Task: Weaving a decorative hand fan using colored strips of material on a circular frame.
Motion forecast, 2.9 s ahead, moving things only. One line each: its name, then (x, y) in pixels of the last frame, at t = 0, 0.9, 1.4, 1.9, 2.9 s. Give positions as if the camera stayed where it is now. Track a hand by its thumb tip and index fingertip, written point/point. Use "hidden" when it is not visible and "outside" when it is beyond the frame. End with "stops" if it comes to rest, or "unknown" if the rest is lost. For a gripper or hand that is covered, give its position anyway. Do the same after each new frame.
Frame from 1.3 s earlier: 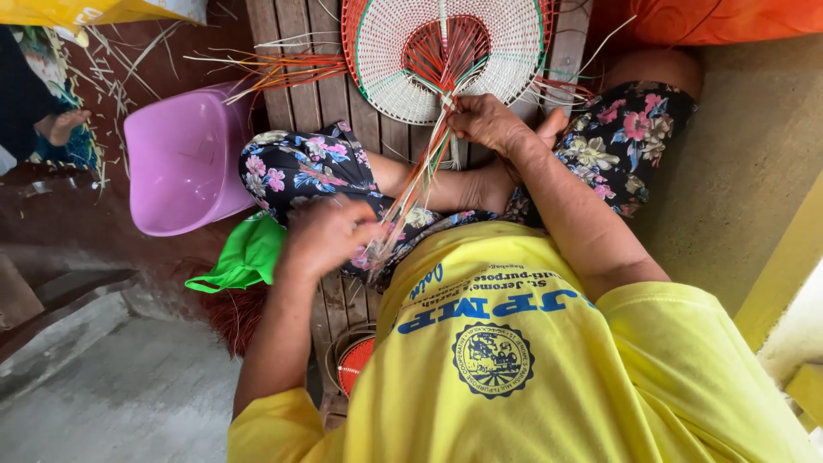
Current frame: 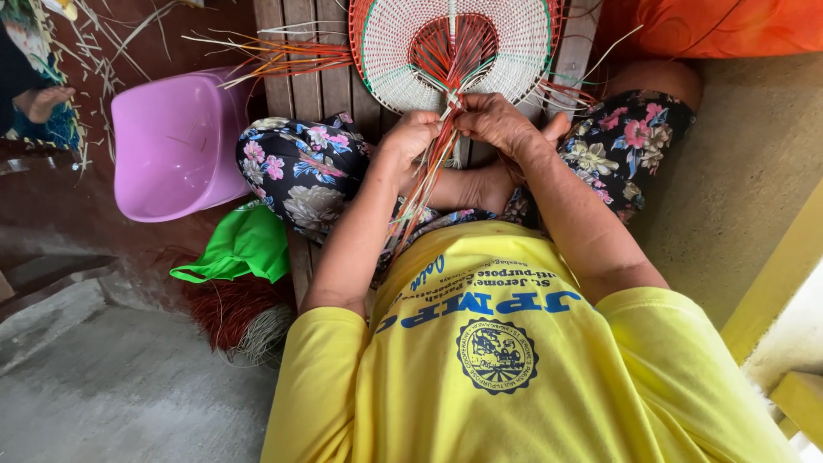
left hand: (445, 126)/(451, 127) (466, 143)/(472, 155) (436, 137)/(444, 148) (456, 115)/(454, 121) (455, 115)/(457, 124)
right hand: (447, 122)/(449, 120) (446, 126)/(453, 120) (444, 133)/(446, 119) (441, 138)/(442, 118) (464, 133)/(457, 124)

